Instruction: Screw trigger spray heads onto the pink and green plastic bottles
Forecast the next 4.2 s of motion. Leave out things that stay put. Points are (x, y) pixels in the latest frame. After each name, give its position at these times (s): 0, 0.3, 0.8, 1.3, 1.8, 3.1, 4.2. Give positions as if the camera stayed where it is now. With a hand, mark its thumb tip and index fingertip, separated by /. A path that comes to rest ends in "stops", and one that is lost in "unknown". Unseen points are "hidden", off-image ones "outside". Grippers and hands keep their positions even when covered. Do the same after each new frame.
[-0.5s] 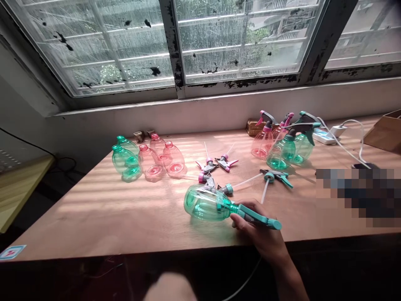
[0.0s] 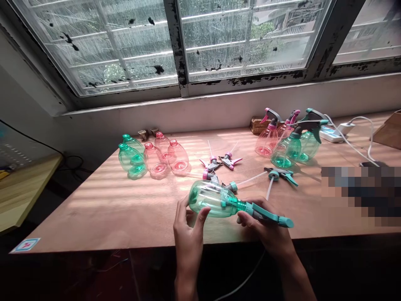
left hand: (206, 206)/(198, 199) (208, 217)/(195, 194) (205, 202)/(193, 194) (208, 211)/(191, 192) (208, 211)/(186, 196) (211, 210)/(192, 188) (199, 202)/(186, 191)

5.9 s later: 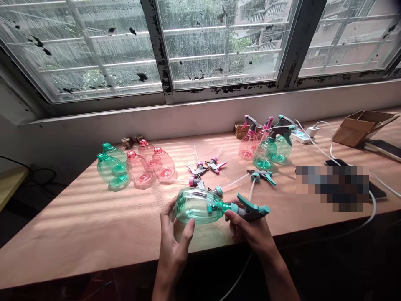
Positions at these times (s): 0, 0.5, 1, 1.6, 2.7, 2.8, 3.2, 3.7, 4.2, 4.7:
left hand: (190, 215)/(176, 198) (194, 214)/(180, 194) (194, 214)/(181, 195) (194, 216)/(178, 193) (192, 211)/(181, 198) (193, 211)/(182, 195) (193, 212)/(180, 197) (199, 219)/(179, 199) (192, 212)/(182, 194) (192, 217)/(178, 198)

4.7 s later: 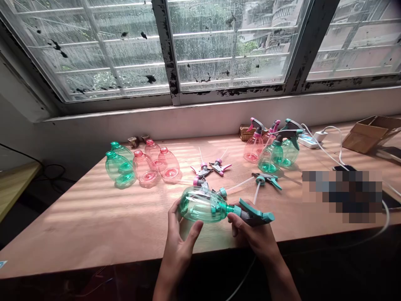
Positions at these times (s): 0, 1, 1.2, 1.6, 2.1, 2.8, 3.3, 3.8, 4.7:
green spray bottle with teal trigger head: (212, 207) (210, 211) (213, 206) (212, 208) (213, 205) (206, 214) (213, 204) (209, 211) (210, 211)
left hand: (197, 217)/(183, 197) (192, 212)/(180, 199) (196, 215)/(186, 195) (194, 218)/(181, 199) (195, 216)/(185, 195) (191, 211)/(183, 201) (202, 218)/(186, 199) (193, 210)/(188, 198) (184, 211)/(185, 198)
right hand: (229, 213)/(232, 210) (226, 217)/(230, 213) (228, 213)/(232, 210) (228, 216)/(230, 211) (229, 212)/(230, 212) (221, 226)/(225, 216) (227, 214)/(231, 209) (224, 222)/(228, 213) (224, 220)/(229, 211)

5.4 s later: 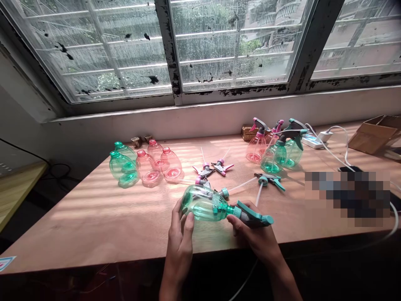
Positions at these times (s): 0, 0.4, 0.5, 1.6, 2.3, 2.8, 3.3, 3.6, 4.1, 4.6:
left hand: (191, 210)/(187, 195) (199, 213)/(185, 198) (199, 214)/(185, 198) (198, 218)/(175, 196) (202, 217)/(187, 195) (198, 206)/(186, 198) (203, 215)/(187, 197) (204, 216)/(187, 192) (194, 206)/(185, 199) (195, 210)/(182, 191)

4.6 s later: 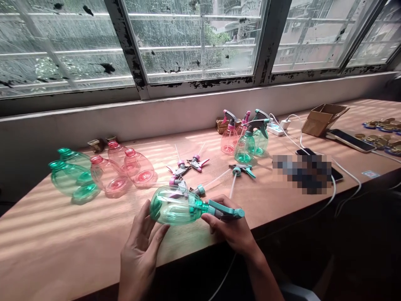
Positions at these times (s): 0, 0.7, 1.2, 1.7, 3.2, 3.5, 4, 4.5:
left hand: (165, 220)/(151, 200) (170, 214)/(158, 199) (164, 213)/(152, 203) (161, 215)/(151, 206) (173, 219)/(160, 200) (175, 219)/(155, 199) (172, 217)/(162, 199) (177, 221)/(156, 200)

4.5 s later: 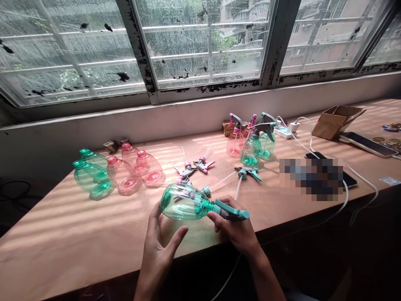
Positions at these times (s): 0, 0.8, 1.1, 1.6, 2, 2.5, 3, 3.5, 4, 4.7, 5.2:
green spray bottle with teal trigger head: (194, 203) (193, 204) (192, 208) (193, 204) (194, 202) (190, 208) (193, 207) (194, 204) (191, 212) (194, 208) (195, 205)
left hand: (184, 218)/(165, 198) (183, 219)/(157, 197) (173, 215)/(155, 197) (173, 213)/(161, 196) (177, 216)/(161, 202) (174, 214)/(162, 199) (173, 218)/(159, 202) (179, 218)/(161, 199) (170, 216)/(154, 208) (172, 217)/(162, 206) (169, 216)/(160, 206)
right hand: (207, 214)/(211, 208) (206, 214)/(211, 207) (205, 216)/(210, 208) (204, 218)/(209, 208) (209, 212)/(213, 208) (203, 221)/(208, 214) (207, 216)/(212, 212) (209, 213)/(212, 210) (206, 217)/(209, 214) (205, 219)/(210, 211) (208, 215)/(212, 209)

